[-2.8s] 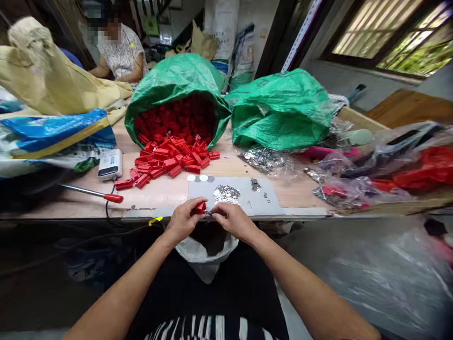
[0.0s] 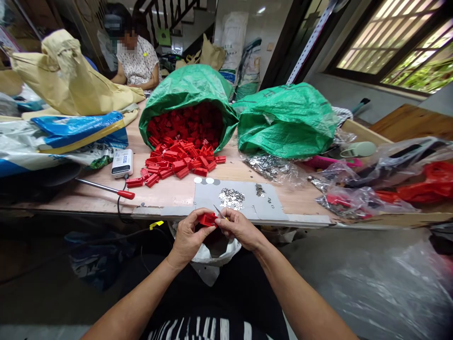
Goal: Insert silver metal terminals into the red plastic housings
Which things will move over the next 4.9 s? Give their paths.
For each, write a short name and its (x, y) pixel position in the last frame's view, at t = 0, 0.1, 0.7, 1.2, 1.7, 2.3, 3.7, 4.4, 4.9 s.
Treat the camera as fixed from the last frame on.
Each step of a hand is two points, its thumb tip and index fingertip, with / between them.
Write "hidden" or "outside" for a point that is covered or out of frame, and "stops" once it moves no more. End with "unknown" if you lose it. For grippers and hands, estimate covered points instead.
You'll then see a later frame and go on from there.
red plastic housing: (207, 219) (207, 218) (207, 217) (208, 216) (210, 216) (204, 208) (205, 208) (201, 216) (203, 218)
small yellow-handled screwdriver: (219, 212) (219, 213) (223, 213) (222, 225) (225, 221) (218, 215) (213, 215) (216, 221) (218, 219)
left hand: (214, 226)/(212, 213) (214, 225)/(211, 212) (213, 224)/(210, 208) (214, 223)/(211, 202) (214, 224)/(211, 201) (205, 215)/(211, 204) (206, 214)/(212, 205) (206, 222)/(207, 212) (202, 212)/(200, 214)
right hand: (216, 219)/(221, 221) (216, 219)/(221, 221) (217, 217)/(221, 219) (221, 227)/(213, 224) (219, 227)/(217, 219) (221, 219)/(215, 214) (216, 216)/(210, 215) (221, 226)/(216, 221) (223, 223)/(218, 219)

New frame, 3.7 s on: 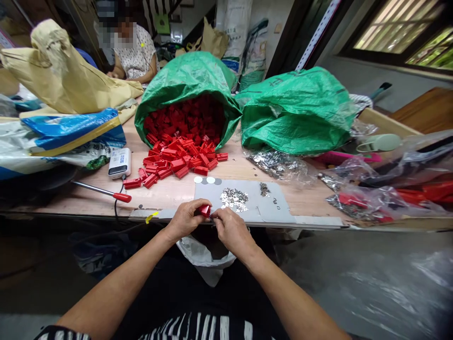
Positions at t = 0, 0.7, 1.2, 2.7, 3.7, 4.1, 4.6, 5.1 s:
red plastic housing: (205, 211) (200, 221) (201, 224) (208, 234) (204, 240) (203, 238) hidden hidden
small yellow-handled screwdriver: (214, 217) (216, 226) (218, 225) (221, 235) (219, 236) (214, 230) hidden hidden
left hand: (206, 216)/(212, 208) (206, 227)/(206, 216) (200, 219)/(198, 220) (202, 225)/(209, 225) (205, 231)/(205, 233) (203, 230)/(202, 232) (202, 235)/(202, 233) (200, 227)/(196, 210)
right hand: (217, 218)/(211, 218) (221, 231)/(215, 225) (222, 230)/(218, 224) (218, 240)/(211, 230) (208, 240)/(213, 237) (206, 234)/(210, 233) (207, 182)/(202, 174) (209, 214)/(201, 205)

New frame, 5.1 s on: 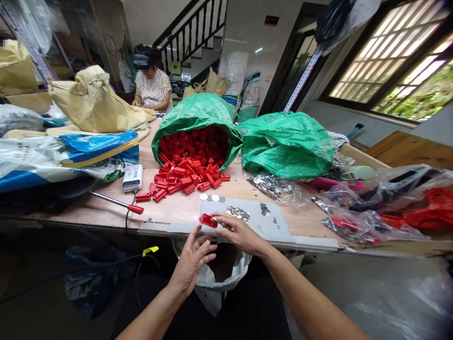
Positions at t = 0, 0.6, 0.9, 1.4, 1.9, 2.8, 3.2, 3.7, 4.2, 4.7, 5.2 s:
red plastic housing: (208, 221) (216, 250) (217, 248) (218, 248) (218, 252) (217, 253) (219, 254) (220, 256) (218, 255) (222, 258) (226, 265)
small yellow-handled screwdriver: hidden hidden hidden (255, 240) (234, 249) (236, 250) (236, 246) (237, 248) (237, 249) (237, 248) (240, 256)
small silver metal terminal: hidden hidden (274, 219) (245, 239) (226, 248) hidden hidden hidden hidden hidden hidden
left hand: (208, 241)/(202, 225) (218, 252)/(216, 244) (223, 256)/(216, 242) (224, 255)/(220, 237) (225, 258)/(223, 243) (223, 257)/(222, 243) (221, 257)/(224, 243) (220, 258)/(226, 244) (222, 257)/(223, 243) (228, 264)/(226, 247) (232, 274)/(231, 256)
right hand: (215, 228)/(208, 219) (278, 223)/(277, 223) (276, 221)/(276, 222) (247, 239)/(246, 238) (230, 251)/(224, 251) (229, 251)/(228, 253) (228, 249)/(230, 255) (229, 251)/(233, 257) (228, 251)/(233, 255) (225, 254)/(234, 253) (234, 265)/(237, 259)

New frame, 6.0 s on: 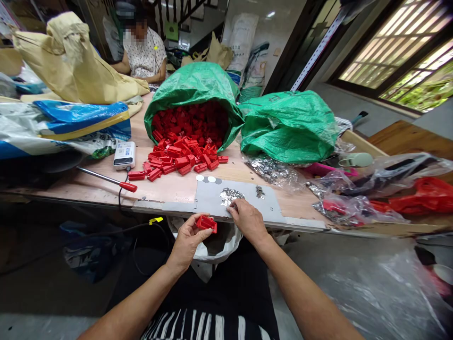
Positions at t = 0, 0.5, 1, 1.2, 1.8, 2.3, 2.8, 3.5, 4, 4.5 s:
red plastic housing: (207, 224) (206, 222) (212, 222) (212, 222) (212, 221) (214, 222) (212, 220) (213, 221) (206, 207) (206, 204)
small yellow-handled screwdriver: hidden hidden (228, 220) (228, 220) (229, 219) (232, 219) (226, 226) (227, 227) (226, 211) (219, 211)
flat silver metal terminal: hidden (229, 205) (220, 229) (218, 229) (218, 227) hidden hidden hidden hidden hidden
left hand: (212, 229)/(209, 215) (209, 224)/(206, 207) (215, 227)/(214, 210) (215, 227)/(213, 209) (215, 225)/(212, 207) (215, 227)/(214, 209) (213, 223)/(212, 206) (214, 222)/(213, 206) (212, 215)/(209, 198) (210, 212)/(214, 197)
right hand: (230, 208)/(231, 208) (230, 205)/(230, 205) (219, 227)/(224, 222) (219, 226)/(226, 223) (219, 226)/(226, 223) (221, 225)/(228, 224) (220, 231)/(216, 226) (221, 232)/(216, 224) (224, 214)/(217, 205) (220, 213)/(215, 211)

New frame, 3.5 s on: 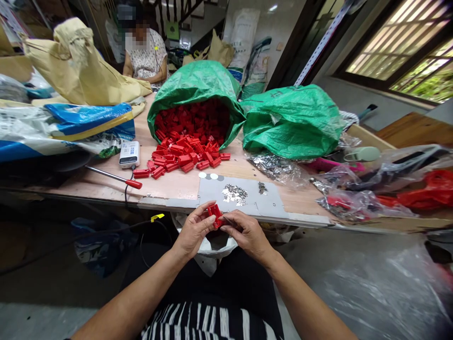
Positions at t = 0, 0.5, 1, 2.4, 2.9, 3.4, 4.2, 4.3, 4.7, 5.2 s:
red plastic housing: (215, 215) (208, 202) (209, 200) (210, 200) (209, 200) (209, 201) (211, 206) (210, 208) (217, 222) (217, 229)
small yellow-handled screwdriver: (229, 221) (228, 206) (221, 207) (217, 205) (218, 208) (217, 207) (219, 211) (223, 213) (230, 221) (232, 228)
left hand: (216, 216)/(216, 202) (215, 210)/(211, 194) (213, 207)/(217, 193) (214, 207)/(217, 195) (212, 207)/(216, 195) (214, 206)/(216, 194) (213, 209)/(218, 200) (215, 213)/(217, 204) (216, 215)/(212, 219) (212, 216)/(220, 219)
right hand: (223, 226)/(219, 219) (226, 209)/(220, 201) (223, 209)/(217, 207) (220, 205)/(217, 208) (221, 206)/(219, 210) (220, 205)/(217, 209) (220, 211)/(216, 209) (225, 213)/(220, 213) (229, 229)/(222, 210) (233, 234)/(220, 222)

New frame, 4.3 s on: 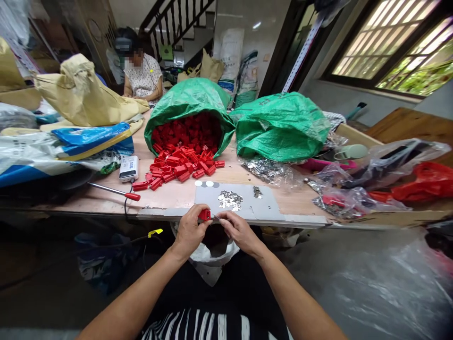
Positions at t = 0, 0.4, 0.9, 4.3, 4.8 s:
red plastic housing: (205, 215) (209, 228) (210, 235) hidden hidden
small yellow-handled screwdriver: (217, 219) (222, 227) (223, 233) hidden hidden
left hand: (209, 220)/(211, 211) (208, 221)/(205, 225) (205, 222)/(212, 225) (174, 188)/(179, 174) (171, 199)/(178, 189)
right hand: (220, 220)/(215, 220) (221, 234)/(215, 216) (224, 238)/(212, 228) unknown

